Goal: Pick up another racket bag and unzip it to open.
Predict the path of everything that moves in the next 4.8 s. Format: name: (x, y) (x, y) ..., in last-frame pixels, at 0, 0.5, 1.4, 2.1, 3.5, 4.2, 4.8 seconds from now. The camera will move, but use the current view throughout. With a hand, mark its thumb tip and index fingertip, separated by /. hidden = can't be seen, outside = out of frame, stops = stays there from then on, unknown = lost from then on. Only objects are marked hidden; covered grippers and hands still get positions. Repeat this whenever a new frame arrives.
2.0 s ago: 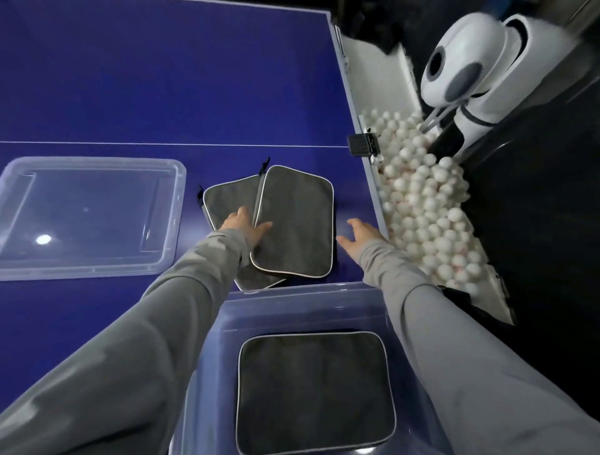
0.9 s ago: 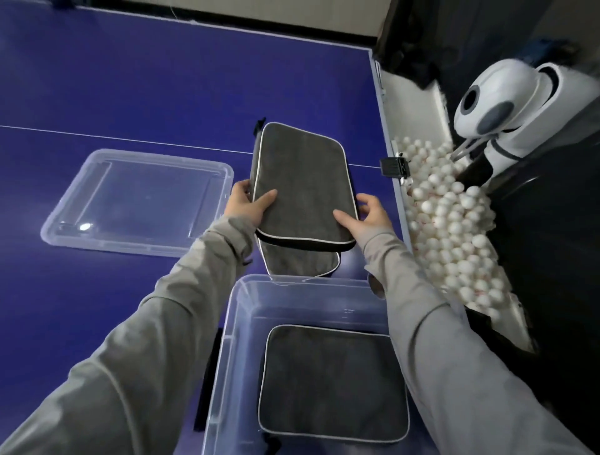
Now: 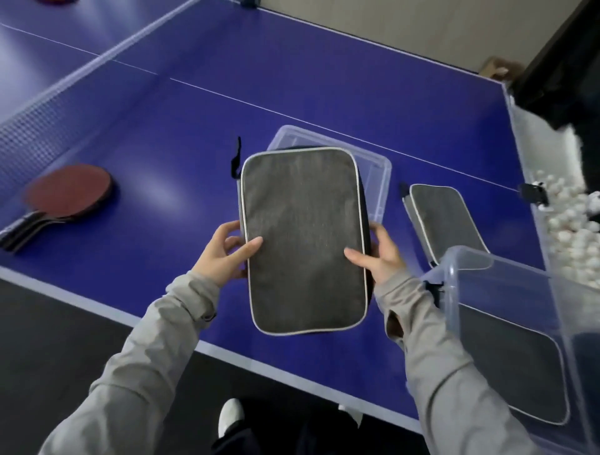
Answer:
gray zippered racket bag with white piping: (304, 240) (255, 233) (177, 218) (181, 208) (213, 186) (224, 228) (243, 231)
left hand: (259, 239)/(250, 226) (217, 221)/(203, 194) (181, 199)/(198, 177) (170, 183)/(173, 154) (179, 183)/(162, 191) (195, 195)/(193, 185) (257, 239)/(246, 208)
right hand: (345, 254)/(355, 229) (298, 252)/(309, 230) (227, 177)/(231, 174) (272, 193)/(269, 191) (209, 259)/(209, 261) (286, 244)/(275, 238) (258, 242)/(254, 240)

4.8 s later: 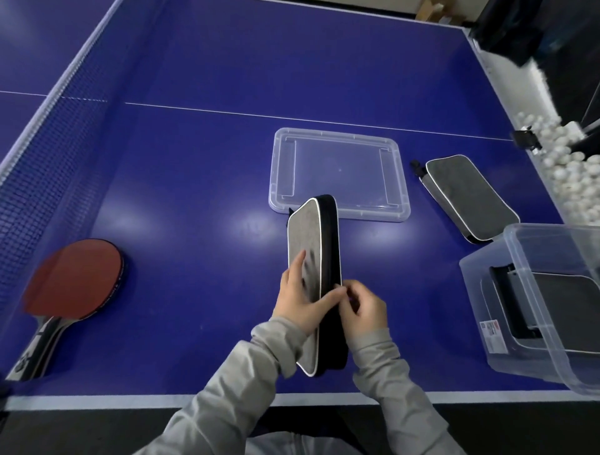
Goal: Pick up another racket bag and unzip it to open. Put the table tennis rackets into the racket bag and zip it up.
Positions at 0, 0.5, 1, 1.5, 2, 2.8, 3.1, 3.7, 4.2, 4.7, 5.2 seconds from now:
gray zippered racket bag with white piping: (317, 280) (296, 303) stops
stacked pair of red table tennis rackets: (70, 288) (70, 288) (70, 288) (70, 288) (70, 288) (78, 287) (94, 280) (303, 289) (337, 288) (339, 282) (336, 283)
left hand: (342, 288)/(306, 252) (206, 309)/(202, 292) (265, 321)/(240, 281) (274, 337)/(252, 287) (183, 317)/(174, 288) (67, 339)/(44, 344) (90, 336)/(68, 339) (295, 338)/(282, 332) (343, 333)/(326, 328) (355, 322)/(330, 323) (350, 322)/(331, 326)
right hand: (337, 287)/(332, 286) (383, 301)/(381, 304) (352, 312)/(358, 285) (334, 329)/(336, 293) (338, 320)/(346, 290) (346, 342)/(363, 320) (352, 338)/(369, 316) (381, 331)/(392, 308) (383, 334)/(386, 318) (385, 335)/(386, 326) (385, 335)/(387, 327)

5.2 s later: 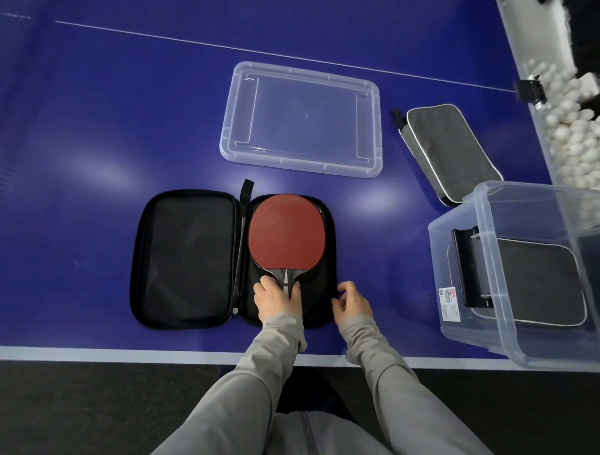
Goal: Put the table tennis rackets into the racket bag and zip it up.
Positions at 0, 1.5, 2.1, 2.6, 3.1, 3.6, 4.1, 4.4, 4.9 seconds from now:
gray zippered racket bag with white piping: (238, 260) (237, 257) (272, 250) (294, 259) (299, 259) (299, 258) (272, 220) (266, 204) (260, 197)
left hand: (296, 283)/(275, 287) (149, 305)/(144, 278) (287, 321)/(276, 283) (257, 252)/(239, 246) (277, 249)/(258, 245) (276, 245)/(264, 231) (249, 218)/(219, 207) (249, 205)/(208, 201) (244, 199)/(203, 201)
right hand: (334, 298)/(338, 290) (334, 297)/(340, 286) (283, 261)/(301, 261) (328, 266)/(338, 264) (334, 265)/(345, 254) (336, 264)/(347, 251) (320, 276)/(332, 275) (253, 298)/(275, 295) (283, 285)/(285, 290)

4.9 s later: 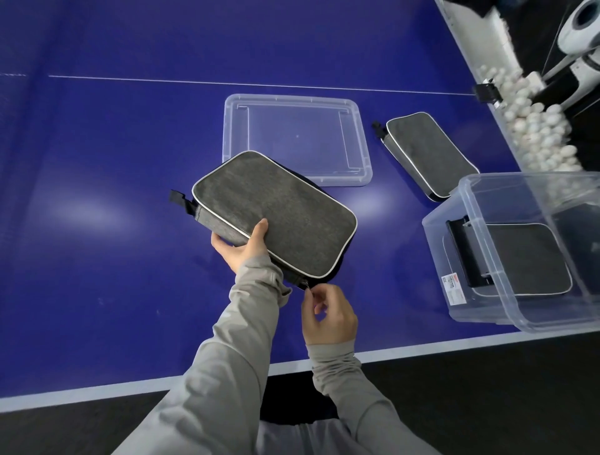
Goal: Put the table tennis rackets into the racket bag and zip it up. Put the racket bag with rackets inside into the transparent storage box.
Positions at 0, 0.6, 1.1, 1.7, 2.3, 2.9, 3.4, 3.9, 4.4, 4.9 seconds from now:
gray zippered racket bag with white piping: (275, 214) (279, 217) (285, 225) (297, 268) (281, 267) (276, 273) (282, 269) (283, 271) (280, 256) (312, 267)
left hand: (262, 218)/(222, 224) (253, 216)/(227, 212) (255, 224)/(238, 205) (271, 267)/(262, 222) (259, 268)/(261, 218) (267, 278)/(270, 225) (275, 272)/(288, 220) (281, 269)/(283, 218) (246, 252)/(246, 221) (277, 252)/(275, 234)
right hand: (308, 291)/(311, 294) (357, 269)/(360, 272) (364, 239)/(369, 238) (367, 213)/(371, 208) (363, 224)/(365, 219) (356, 222)/(354, 218) (345, 200)/(340, 196) (331, 200)/(336, 185) (319, 249)/(324, 234) (347, 254)/(361, 234)

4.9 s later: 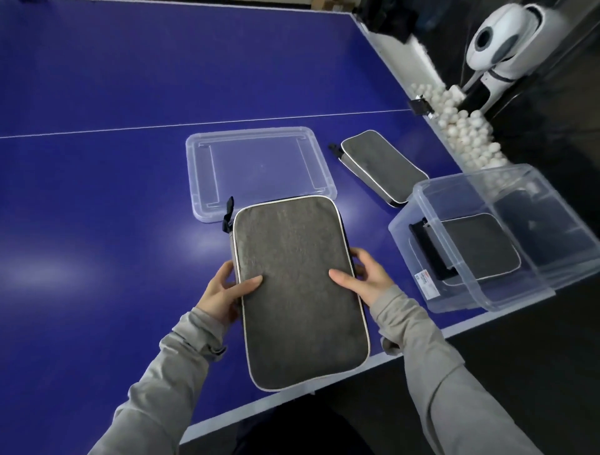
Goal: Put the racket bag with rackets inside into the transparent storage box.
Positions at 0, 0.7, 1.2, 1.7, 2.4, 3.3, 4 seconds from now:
gray zippered racket bag with white piping: (298, 290) (470, 229) (591, 243) (560, 217) (493, 236) (499, 239) (538, 244)
left hand: (263, 282)/(257, 265) (428, 260)/(402, 239) (493, 239)/(456, 212) (491, 242)/(464, 216) (469, 257)/(426, 241) (466, 255)/(426, 236) (439, 295)/(408, 282)
right hand: (328, 272)/(337, 251) (518, 258)/(534, 231) outside (599, 204)/(587, 194) (510, 231)/(507, 225) (511, 235)/(513, 215) (471, 263)/(454, 239)

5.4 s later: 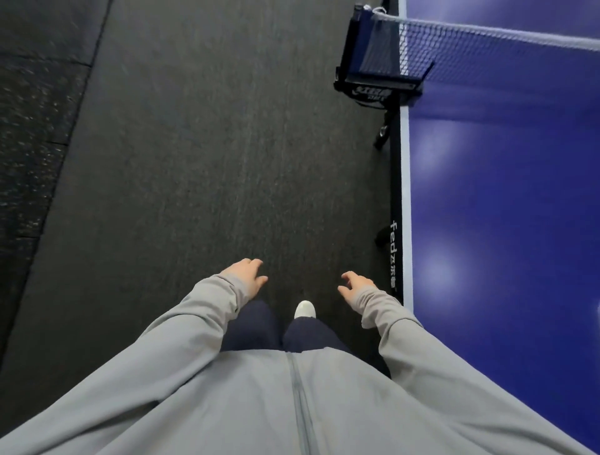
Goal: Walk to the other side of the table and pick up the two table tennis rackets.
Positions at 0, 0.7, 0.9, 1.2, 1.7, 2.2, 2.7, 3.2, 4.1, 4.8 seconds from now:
left hand: (264, 273)/(258, 260) (200, 140)/(191, 143) (206, 107)/(198, 111) (227, 49)/(221, 51) outside outside outside outside outside outside
right hand: (338, 286)/(344, 277) (253, 142)/(264, 142) (243, 99)/(252, 104) (261, 48)/(269, 53) outside outside outside outside outside outside

